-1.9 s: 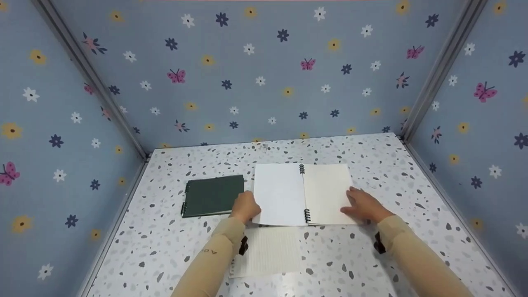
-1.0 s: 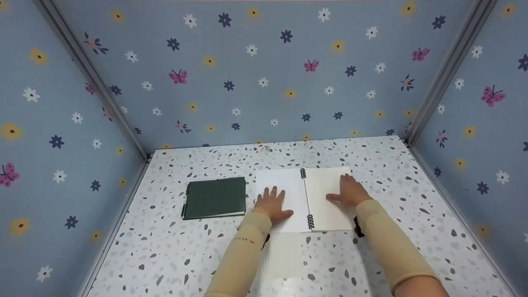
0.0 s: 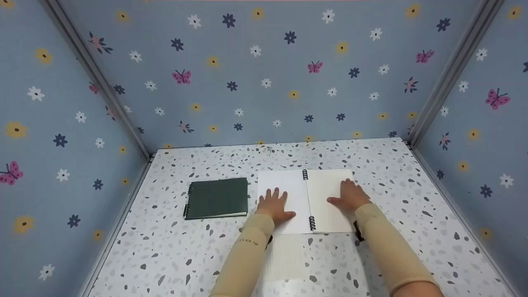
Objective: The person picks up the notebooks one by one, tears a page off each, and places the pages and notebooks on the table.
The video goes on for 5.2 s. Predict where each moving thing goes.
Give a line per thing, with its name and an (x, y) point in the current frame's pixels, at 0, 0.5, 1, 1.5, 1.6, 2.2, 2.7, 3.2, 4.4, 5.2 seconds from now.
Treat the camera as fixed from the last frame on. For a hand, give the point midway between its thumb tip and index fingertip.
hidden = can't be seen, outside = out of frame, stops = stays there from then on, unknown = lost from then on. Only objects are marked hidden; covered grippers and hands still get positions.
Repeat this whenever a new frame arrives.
right hand: (330, 187) (329, 187) (325, 190) (337, 176) (343, 175) (347, 181) (349, 189) (346, 194) (347, 193) (346, 199)

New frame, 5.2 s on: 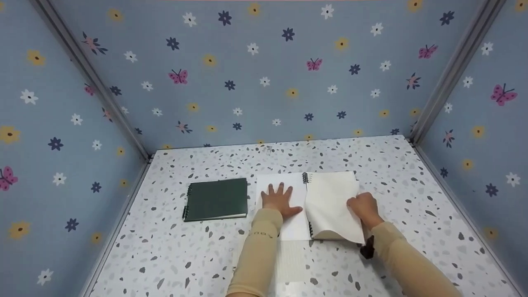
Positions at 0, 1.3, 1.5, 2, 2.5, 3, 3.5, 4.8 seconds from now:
blank white notebook page: (333, 205) (342, 208) (345, 209) (362, 213) (392, 206) (404, 206) (402, 209) (407, 208)
left hand: (290, 193) (290, 208) stops
right hand: (347, 199) (357, 207) (359, 209) (375, 210) (410, 197) (422, 201) (418, 203) (342, 209)

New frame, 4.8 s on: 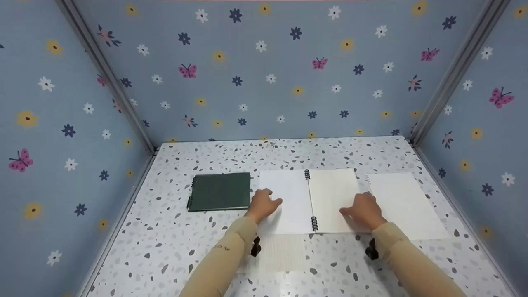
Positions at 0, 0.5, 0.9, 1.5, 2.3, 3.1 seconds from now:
light green spiral notebook: (310, 200) (310, 200) (311, 200) (311, 200) (325, 200) (337, 190)
left hand: (270, 192) (263, 194) (263, 194) (259, 187) (289, 168) (300, 185)
right hand: (342, 204) (343, 204) (342, 204) (343, 203) (313, 209) (330, 206)

